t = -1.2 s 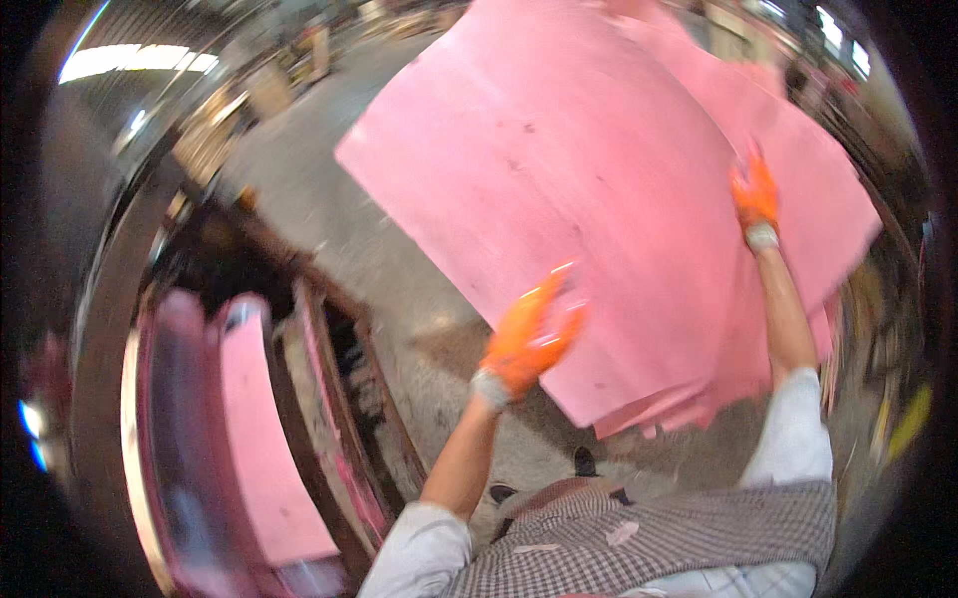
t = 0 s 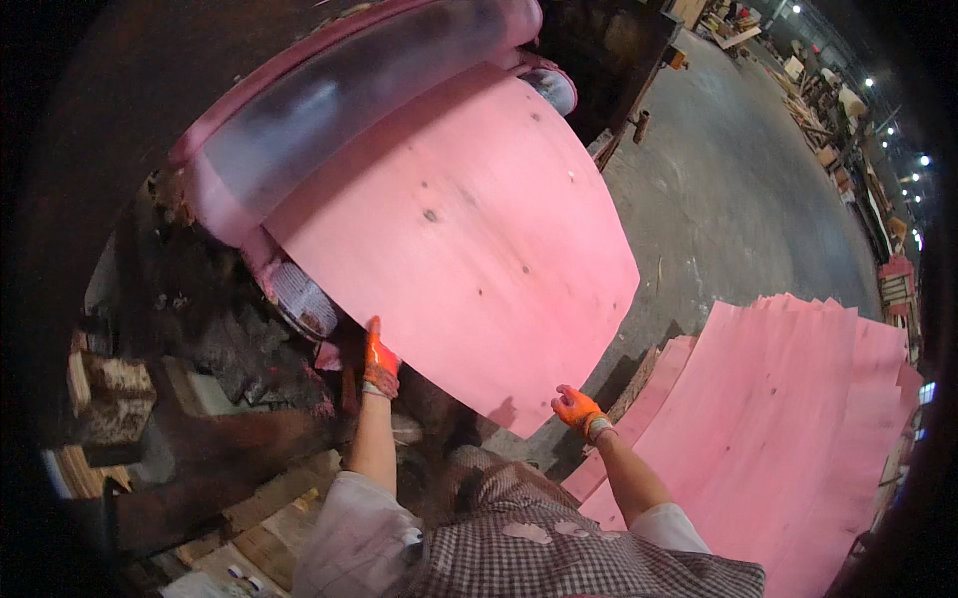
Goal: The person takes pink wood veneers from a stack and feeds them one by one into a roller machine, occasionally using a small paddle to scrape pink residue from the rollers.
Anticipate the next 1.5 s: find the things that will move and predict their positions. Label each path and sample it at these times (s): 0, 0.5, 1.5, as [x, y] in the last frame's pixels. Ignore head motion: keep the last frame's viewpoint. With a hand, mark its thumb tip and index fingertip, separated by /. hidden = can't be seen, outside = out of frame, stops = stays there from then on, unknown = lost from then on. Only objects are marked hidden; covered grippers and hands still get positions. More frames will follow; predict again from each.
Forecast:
pink wood veneer sheet with dark knots: [472, 247] [574, 210] [742, 499]
left hand: [379, 322]/[391, 319] [597, 388]/[586, 385] [677, 403]/[675, 397]
right hand: [552, 405]/[560, 392] [531, 411]/[550, 396] [677, 505]/[663, 483]

